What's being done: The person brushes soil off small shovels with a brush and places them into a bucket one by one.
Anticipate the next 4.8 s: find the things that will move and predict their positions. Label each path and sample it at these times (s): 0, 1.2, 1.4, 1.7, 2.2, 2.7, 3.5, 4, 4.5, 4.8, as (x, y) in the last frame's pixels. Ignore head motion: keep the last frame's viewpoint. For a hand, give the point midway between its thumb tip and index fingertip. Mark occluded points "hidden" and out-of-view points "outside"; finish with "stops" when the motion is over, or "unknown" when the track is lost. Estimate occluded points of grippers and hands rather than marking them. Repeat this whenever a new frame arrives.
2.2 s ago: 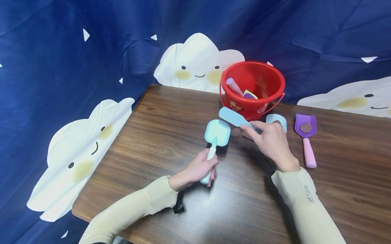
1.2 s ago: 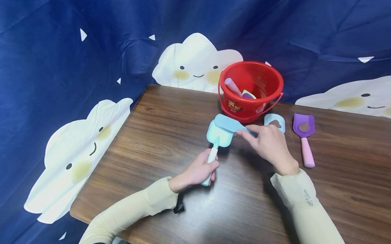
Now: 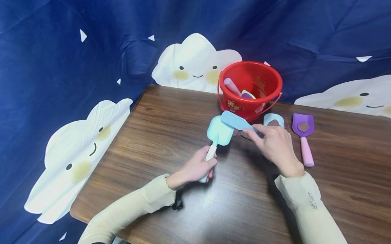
light blue brush: (244, 125) (255, 123) (255, 122) (255, 121) (257, 121) (247, 126) (232, 141) (235, 136) (234, 133) (235, 133)
left hand: (220, 160) (218, 156) (216, 154) (214, 151) (217, 151) (219, 152) (222, 156) stops
right hand: (252, 130) (263, 129) (264, 128) (264, 128) (264, 128) (256, 133) (242, 145) (244, 140) stops

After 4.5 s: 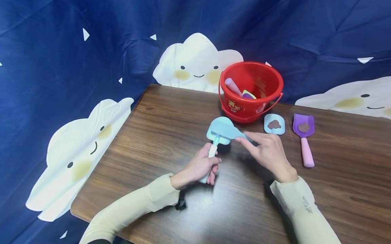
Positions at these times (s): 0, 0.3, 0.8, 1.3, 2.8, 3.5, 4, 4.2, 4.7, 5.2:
light blue brush: (235, 134) (235, 133) (236, 132) (241, 125) (238, 131) (228, 143) (240, 128) (244, 126) (239, 139) (250, 128)
right hand: (243, 137) (244, 137) (244, 136) (249, 132) (247, 135) (238, 146) (248, 134) (252, 132) (248, 145) (259, 134)

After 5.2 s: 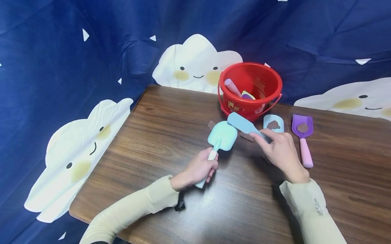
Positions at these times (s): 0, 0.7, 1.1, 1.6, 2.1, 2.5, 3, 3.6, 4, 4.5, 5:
light blue brush: (249, 128) (230, 142) (242, 130) (240, 136) (245, 134) (251, 127) (236, 143) (250, 130) (254, 132) (254, 136) (256, 137)
mint shovel with pale handle: (216, 149) (219, 150) (221, 153) (217, 147) (214, 146) (214, 146) (213, 144) (217, 148) (218, 148) (216, 136) (224, 115)
left hand: (221, 164) (225, 162) (226, 165) (222, 161) (220, 161) (220, 160) (221, 158) (222, 162) (223, 161) (222, 148) (226, 125)
right hand: (258, 135) (239, 146) (251, 134) (250, 142) (256, 141) (262, 136) (248, 150) (260, 136) (264, 137) (264, 141) (265, 142)

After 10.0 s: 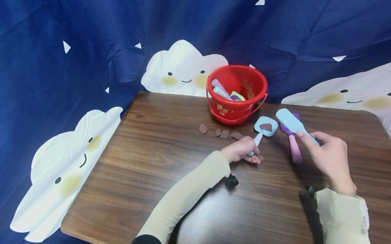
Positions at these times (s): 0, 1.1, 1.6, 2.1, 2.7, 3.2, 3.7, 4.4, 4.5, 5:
light blue brush: (298, 127) (288, 130) (262, 139) (245, 147) (239, 145) (240, 145) (239, 142) (242, 140) (238, 143) (237, 145)
light blue shovel: (260, 136) (249, 145) (234, 146) (225, 149) (221, 150) (222, 150) (219, 154) (219, 156) stops
left hand: (262, 151) (248, 157) (242, 159) (231, 161) (230, 161) (229, 164) (227, 167) (227, 170) stops
right hand: (305, 137) (296, 141) (271, 146) (254, 153) (249, 152) (250, 151) (250, 148) (251, 146) (248, 149) (246, 150)

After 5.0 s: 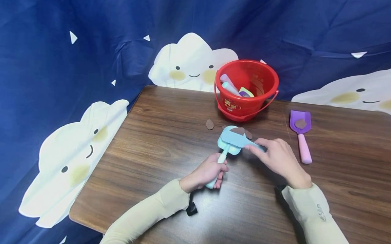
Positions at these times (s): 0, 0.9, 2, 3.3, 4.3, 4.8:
light blue brush: (244, 142) (246, 136) (243, 142) (264, 127) (265, 126) (259, 128)
left hand: (232, 168) (229, 171) (228, 169) (227, 159) (229, 160) (232, 159)
right hand: (253, 148) (255, 143) (252, 148) (273, 135) (275, 135) (267, 138)

